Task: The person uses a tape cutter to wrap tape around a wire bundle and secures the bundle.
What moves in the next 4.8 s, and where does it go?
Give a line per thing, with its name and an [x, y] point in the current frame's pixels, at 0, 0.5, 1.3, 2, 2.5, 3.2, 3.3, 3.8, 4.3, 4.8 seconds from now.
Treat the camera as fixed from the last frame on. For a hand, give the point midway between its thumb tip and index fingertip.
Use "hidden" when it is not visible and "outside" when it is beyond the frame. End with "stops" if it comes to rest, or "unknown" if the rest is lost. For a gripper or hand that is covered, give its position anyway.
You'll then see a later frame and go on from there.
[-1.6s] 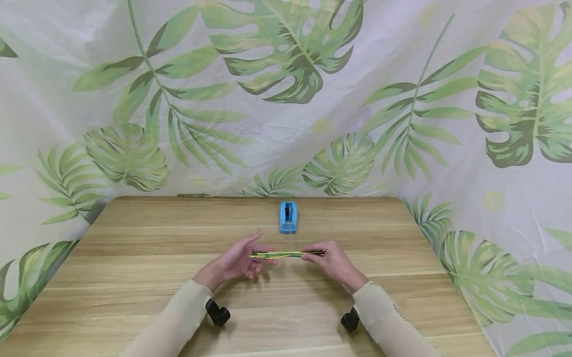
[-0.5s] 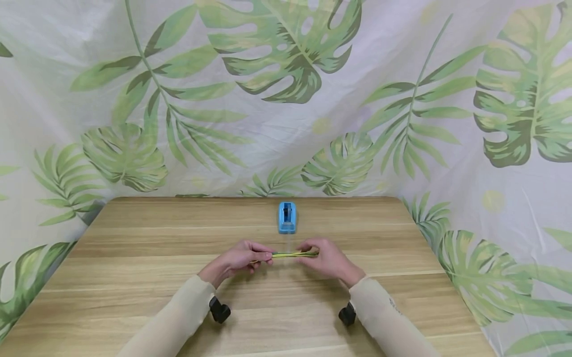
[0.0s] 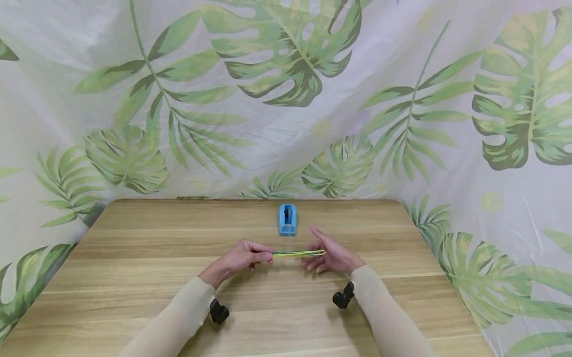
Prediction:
left hand: [265, 253] [265, 253] [266, 254] [264, 252] [264, 250] [264, 248] [264, 248] [264, 244] [261, 237] [263, 246]
right hand: [296, 241] [291, 254] [289, 256] [287, 254] stops

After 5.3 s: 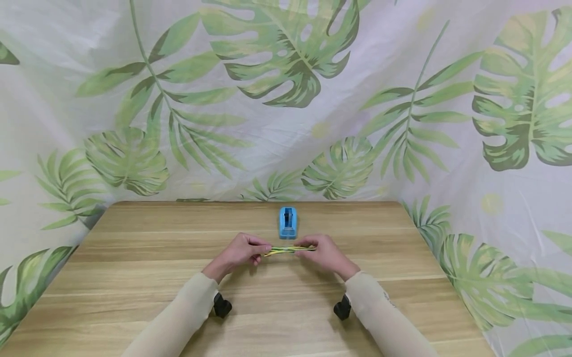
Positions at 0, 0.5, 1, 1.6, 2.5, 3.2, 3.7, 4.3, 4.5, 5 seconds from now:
left hand: [262, 247] [261, 245] [264, 245] [259, 234] [265, 241] [265, 240] [265, 240] [260, 231] [262, 230] [265, 234]
right hand: [284, 248] [289, 239] [289, 247] [290, 244] [289, 244] [295, 233] [290, 242] stops

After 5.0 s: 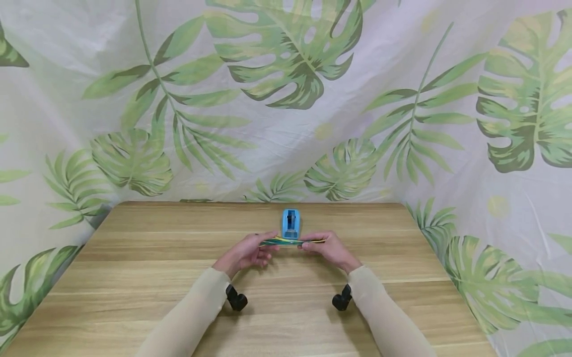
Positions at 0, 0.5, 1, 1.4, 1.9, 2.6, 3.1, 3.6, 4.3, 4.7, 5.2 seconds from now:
left hand: [268, 235] [270, 239] [269, 240] [269, 240] [262, 231] [267, 238] [267, 237] [267, 237] [262, 227] [259, 224] [265, 228]
right hand: [291, 243] [294, 233] [297, 233] [293, 240] [292, 240] [292, 241] [293, 233] [294, 238] stops

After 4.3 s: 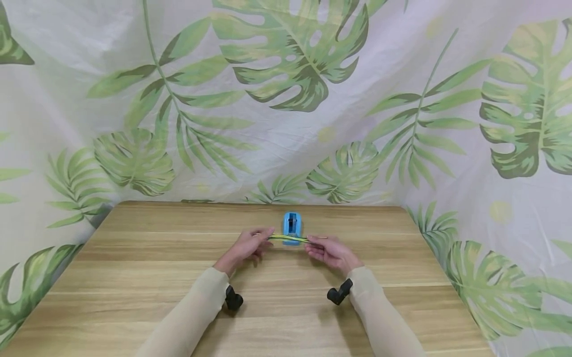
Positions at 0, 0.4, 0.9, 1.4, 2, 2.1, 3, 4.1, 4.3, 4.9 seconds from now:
right hand: [297, 238] [296, 238] [294, 241] [296, 233] [297, 230] [295, 231] [292, 237] [286, 242] stops

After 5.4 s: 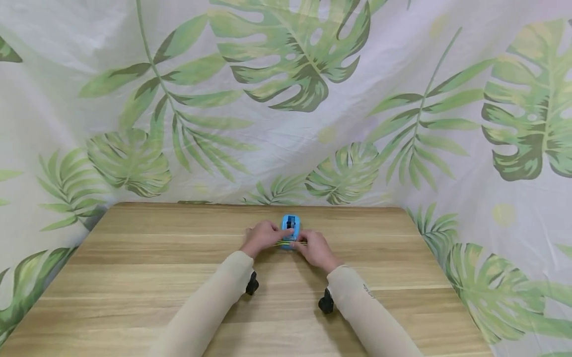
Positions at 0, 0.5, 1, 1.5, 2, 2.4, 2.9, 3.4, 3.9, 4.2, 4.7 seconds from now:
green and yellow wire bundle: [286, 243] [287, 243] [286, 243] [286, 247] [288, 247] [289, 247] [287, 247] [286, 249] [285, 250] [286, 255] [288, 251]
left hand: [273, 235] [275, 235] [276, 236] [277, 235] [276, 236] [273, 246] [270, 247] [270, 248] [268, 249] [268, 253] [260, 250]
right hand: [284, 244] [284, 243] [283, 244] [283, 247] [288, 247] [289, 245] [283, 247] [282, 246] [282, 254] [286, 262] [296, 250]

